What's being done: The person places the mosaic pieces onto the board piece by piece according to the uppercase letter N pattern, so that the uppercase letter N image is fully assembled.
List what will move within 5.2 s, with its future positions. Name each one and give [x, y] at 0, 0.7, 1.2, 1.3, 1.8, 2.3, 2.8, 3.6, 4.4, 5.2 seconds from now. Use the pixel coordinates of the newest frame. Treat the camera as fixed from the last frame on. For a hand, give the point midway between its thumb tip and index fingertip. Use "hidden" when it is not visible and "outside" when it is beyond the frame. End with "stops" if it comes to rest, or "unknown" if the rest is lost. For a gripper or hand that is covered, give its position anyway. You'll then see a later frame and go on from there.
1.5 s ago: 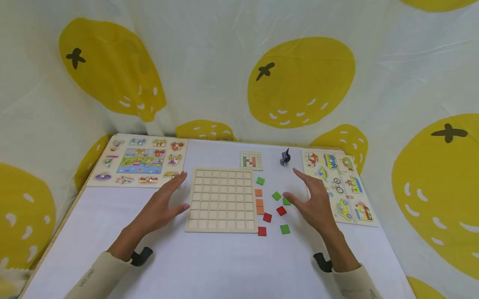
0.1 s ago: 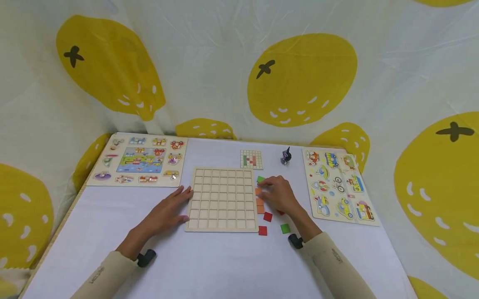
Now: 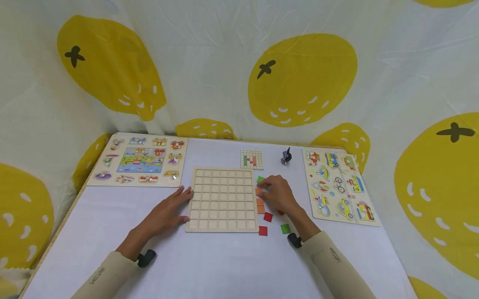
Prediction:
orange square tile: [258, 192] [259, 191] [254, 188] [251, 188] [239, 188] [232, 189] stops
right hand: [262, 191] [262, 192] [259, 187] [257, 187] [244, 187] [238, 188] [238, 188] [266, 204] [265, 204] [258, 200]

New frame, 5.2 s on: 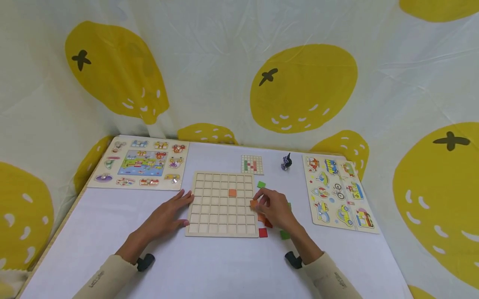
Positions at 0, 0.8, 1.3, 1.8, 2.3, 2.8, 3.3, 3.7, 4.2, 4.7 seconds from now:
orange square tile: [254, 204] [235, 201] stops
orange square tile: [260, 217] hidden hidden hidden hidden [262, 217] [262, 217] [258, 213] [245, 211] [235, 210]
right hand: [258, 204] [241, 201] [238, 200] [240, 200] [258, 209] [266, 219] [265, 217] [261, 211] [250, 210] [241, 208]

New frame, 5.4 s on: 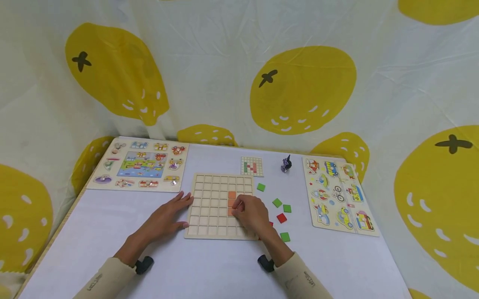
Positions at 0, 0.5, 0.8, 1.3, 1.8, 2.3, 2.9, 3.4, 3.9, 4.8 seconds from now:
red square tile: [271, 223] [271, 223] [271, 223] [271, 223] [268, 224] [266, 222] [244, 223] [233, 222] stops
right hand: [237, 211] [244, 209] [257, 211] [272, 223] [271, 226] [269, 221] [250, 221] [239, 221] [237, 221] [258, 227]

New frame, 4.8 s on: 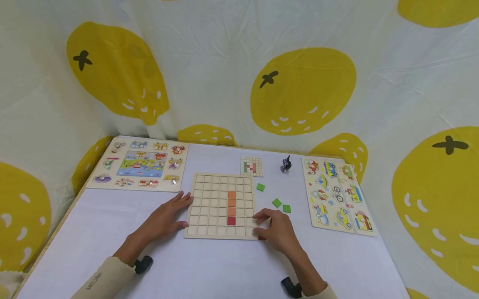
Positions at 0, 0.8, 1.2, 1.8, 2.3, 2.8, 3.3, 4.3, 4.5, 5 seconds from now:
red square tile: [261, 237] [262, 234] [264, 234] [252, 225] [235, 216] [225, 211] stops
right hand: [258, 227] [265, 236] [268, 237] [258, 225] [241, 215] [232, 211] [229, 211] [259, 214] [269, 216] [286, 218]

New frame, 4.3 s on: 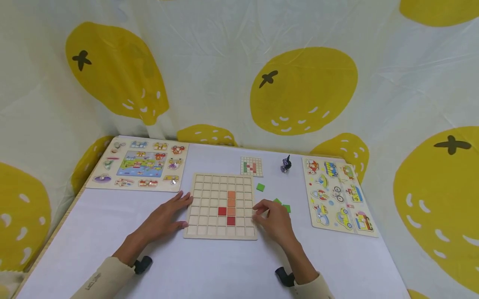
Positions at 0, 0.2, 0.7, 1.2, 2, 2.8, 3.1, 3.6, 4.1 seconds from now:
red square tile: [281, 217] [281, 217] [281, 217] [281, 217] [267, 219] [241, 212] [231, 207] [219, 205] [214, 203]
right hand: [258, 214] [268, 216] [286, 218] [286, 219] [274, 219] [247, 211] [236, 206] [225, 203] [221, 203]

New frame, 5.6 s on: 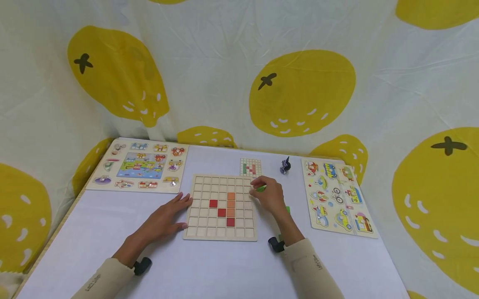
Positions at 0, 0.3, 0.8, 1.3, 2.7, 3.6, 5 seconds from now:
green square tile: [261, 189] [260, 187] [260, 189] [252, 190] [205, 195] stops
right hand: [255, 189] [264, 187] [265, 189] [256, 189] [212, 194] [221, 192] [281, 204]

